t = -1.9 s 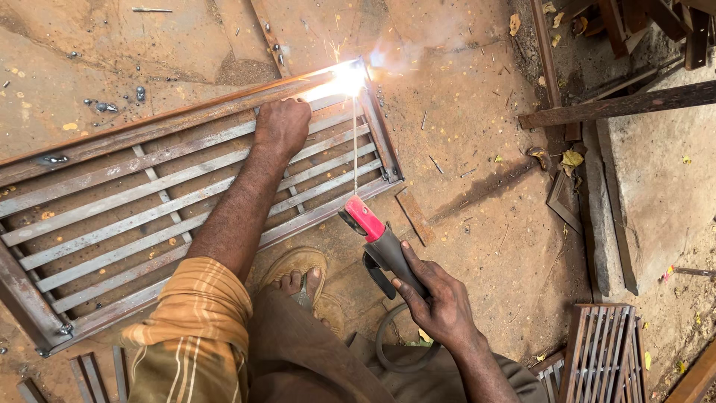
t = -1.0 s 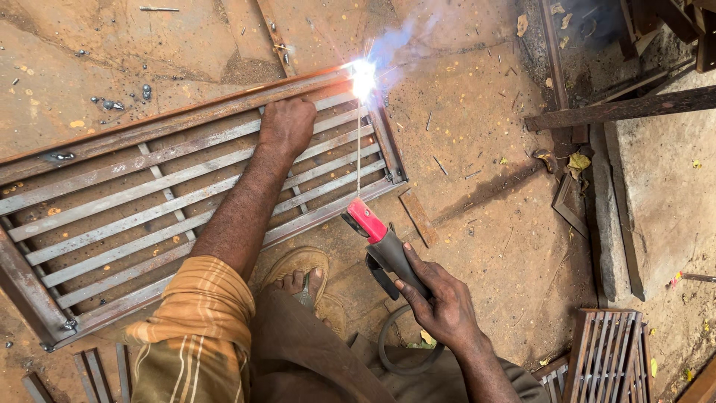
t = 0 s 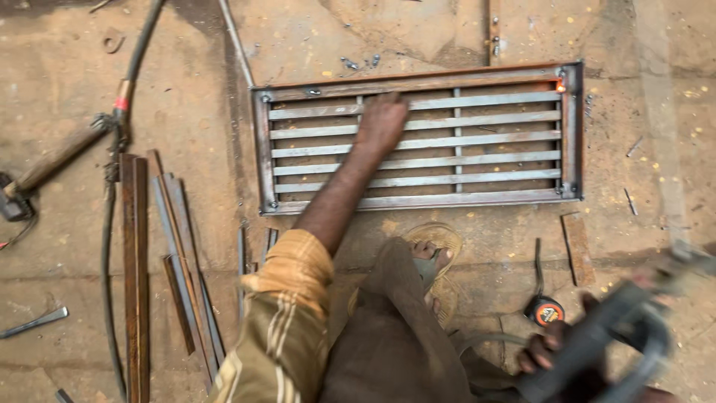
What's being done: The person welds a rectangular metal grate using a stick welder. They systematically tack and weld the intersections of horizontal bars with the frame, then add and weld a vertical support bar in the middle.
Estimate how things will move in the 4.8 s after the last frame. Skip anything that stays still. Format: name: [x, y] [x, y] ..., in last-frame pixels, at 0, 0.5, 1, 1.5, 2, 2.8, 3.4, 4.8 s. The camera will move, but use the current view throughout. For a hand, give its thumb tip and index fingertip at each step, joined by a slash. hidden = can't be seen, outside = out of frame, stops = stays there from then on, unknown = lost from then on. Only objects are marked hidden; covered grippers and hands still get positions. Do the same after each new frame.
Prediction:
red and black electrode holder with welding rod: [610, 325] [457, 234] [396, 211] [376, 210] stops
left hand: [397, 116]/[401, 110] [346, 119]/[353, 114] [355, 125]/[353, 126] [346, 121]/[349, 108] [345, 120]/[347, 110] [342, 125]/[345, 123] [348, 125]/[349, 119] [351, 121]/[351, 111]
right hand: [613, 342]/[562, 335] [427, 304]/[476, 228] [366, 267]/[422, 205] [350, 268]/[396, 209] stops

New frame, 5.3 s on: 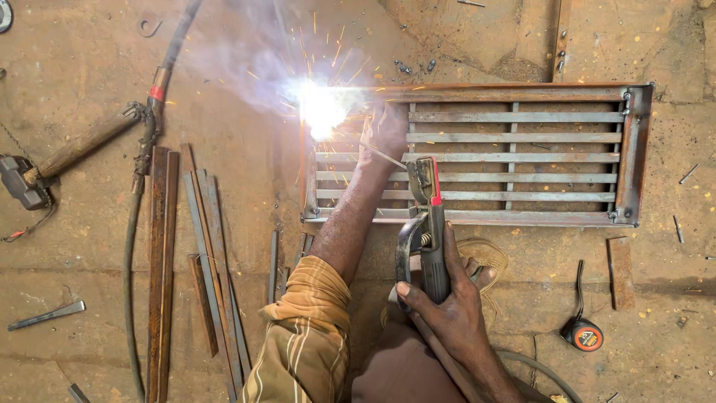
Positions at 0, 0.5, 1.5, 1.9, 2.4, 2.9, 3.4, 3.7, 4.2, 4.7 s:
red and black electrode holder with welding rod: [430, 228] [428, 228] [686, 390] [620, 385] [592, 335] [586, 315] [581, 312] [577, 311] [576, 312] outside
left hand: [398, 129]/[399, 110] [397, 126]/[399, 109] [510, 137]/[516, 133] [537, 143]/[533, 146] [538, 142]/[533, 148] [538, 143]/[530, 151] [540, 147]/[534, 151] [540, 145]/[536, 147] [535, 147]/[534, 149] [477, 141]/[480, 138]
right hand: [401, 287]/[449, 228] [402, 287]/[447, 228] outside/[678, 387] outside [580, 383]/[629, 352] [580, 363]/[615, 330] [581, 363]/[613, 327] [579, 362]/[607, 326] [579, 365]/[611, 328] outside

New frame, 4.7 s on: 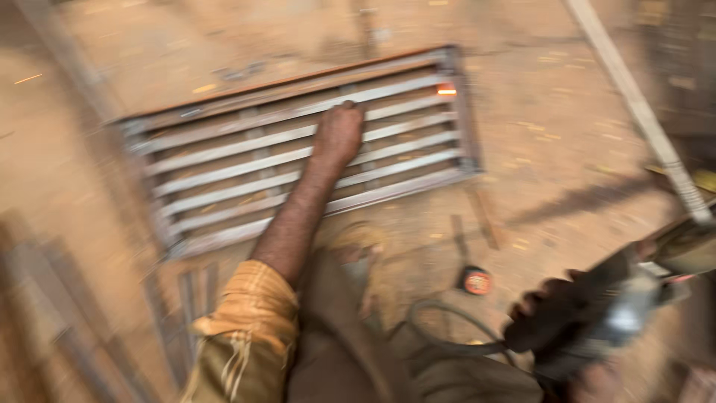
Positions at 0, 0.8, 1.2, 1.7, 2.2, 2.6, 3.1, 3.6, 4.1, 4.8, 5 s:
red and black electrode holder with welding rod: [610, 302] [343, 225] [329, 223] [320, 224] [310, 227] [318, 222] stops
left hand: [357, 119]/[360, 116] [301, 138]/[302, 128] [307, 138]/[303, 133] [305, 138]/[301, 125] [303, 136]/[305, 133] [301, 138]/[300, 128] [305, 135]/[302, 124] [302, 138]/[299, 127] [306, 137]/[305, 121] [307, 142]/[308, 135] [307, 143]/[307, 130]
right hand: [600, 340]/[577, 282] [335, 297]/[367, 218] [320, 287]/[351, 217] [313, 286]/[342, 216] [310, 295]/[336, 216] [311, 286]/[342, 214] stops

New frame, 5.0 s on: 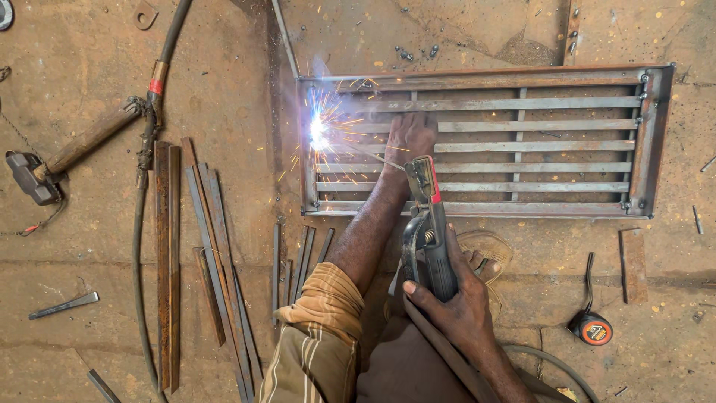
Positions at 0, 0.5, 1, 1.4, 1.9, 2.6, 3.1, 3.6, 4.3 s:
red and black electrode holder with welding rod: [431, 228] [430, 228] [431, 228] [667, 320] [647, 388] [632, 327] [622, 329] [619, 321] [607, 318]
left hand: [424, 141]/[427, 128] [422, 139]/[426, 124] [430, 145]/[431, 130] [462, 137]/[467, 121] [583, 152]/[581, 152] [582, 153]/[582, 154] [581, 155]/[578, 160] [589, 154]/[589, 156] [582, 156]/[580, 159]
right hand: [408, 286]/[452, 228] [408, 284]/[451, 226] [407, 286]/[454, 224] [609, 367]/[631, 316] outside [624, 379]/[669, 346] [621, 384]/[656, 350] [616, 373]/[651, 339] [607, 368]/[640, 334]

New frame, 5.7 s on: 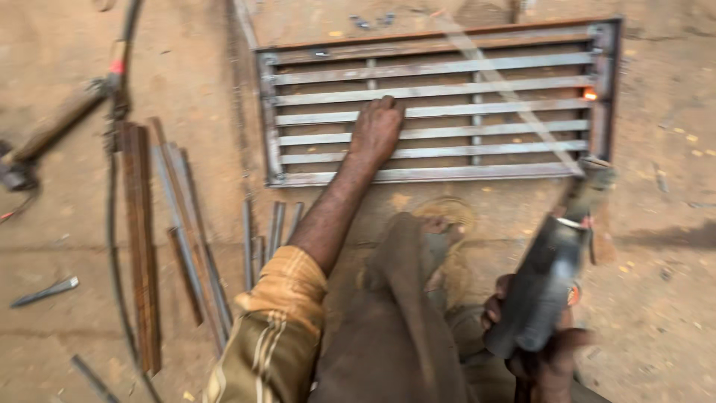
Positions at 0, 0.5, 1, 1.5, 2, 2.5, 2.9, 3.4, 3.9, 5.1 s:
red and black electrode holder with welding rod: [554, 263] [385, 206] [373, 207] [370, 206] [371, 207] [368, 207] stops
left hand: [396, 119]/[398, 113] [383, 137]/[380, 122] [381, 125]/[383, 114] [378, 124]/[380, 113] [377, 128]/[379, 117] [376, 125]/[379, 115] [377, 124]/[379, 116] [375, 129]/[378, 121] [374, 129]/[379, 117] [379, 128]/[379, 113]
right hand: [585, 314]/[516, 263] [366, 272]/[409, 203] [359, 267]/[397, 201] [355, 266]/[393, 202] [356, 268]/[394, 203] [352, 265]/[390, 204] [351, 265]/[390, 203] [354, 265]/[390, 202] [351, 265]/[385, 203] [351, 262]/[384, 200]

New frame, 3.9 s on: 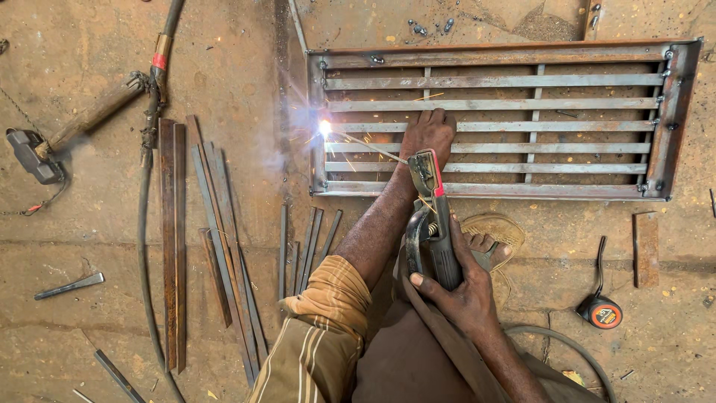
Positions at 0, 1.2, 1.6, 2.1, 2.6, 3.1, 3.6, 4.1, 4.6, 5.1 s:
red and black electrode holder with welding rod: [434, 221] [434, 219] [446, 210] [696, 318] [627, 345] [643, 326] [626, 320] [629, 314] stops
left hand: [439, 137]/[445, 125] [445, 137]/[448, 122] [438, 124]/[439, 117] [492, 146]/[490, 143] [564, 151]/[561, 150] [575, 163]/[566, 169] [570, 165]/[563, 171] [579, 168]/[572, 170] [580, 167]/[575, 166] [574, 168]/[576, 164]
right hand: [414, 278]/[454, 218] [416, 276]/[454, 215] [446, 258]/[466, 213] [663, 372]/[712, 341] [613, 400]/[666, 372] [631, 378]/[680, 350] [622, 376]/[663, 347] [624, 366]/[663, 332] stops

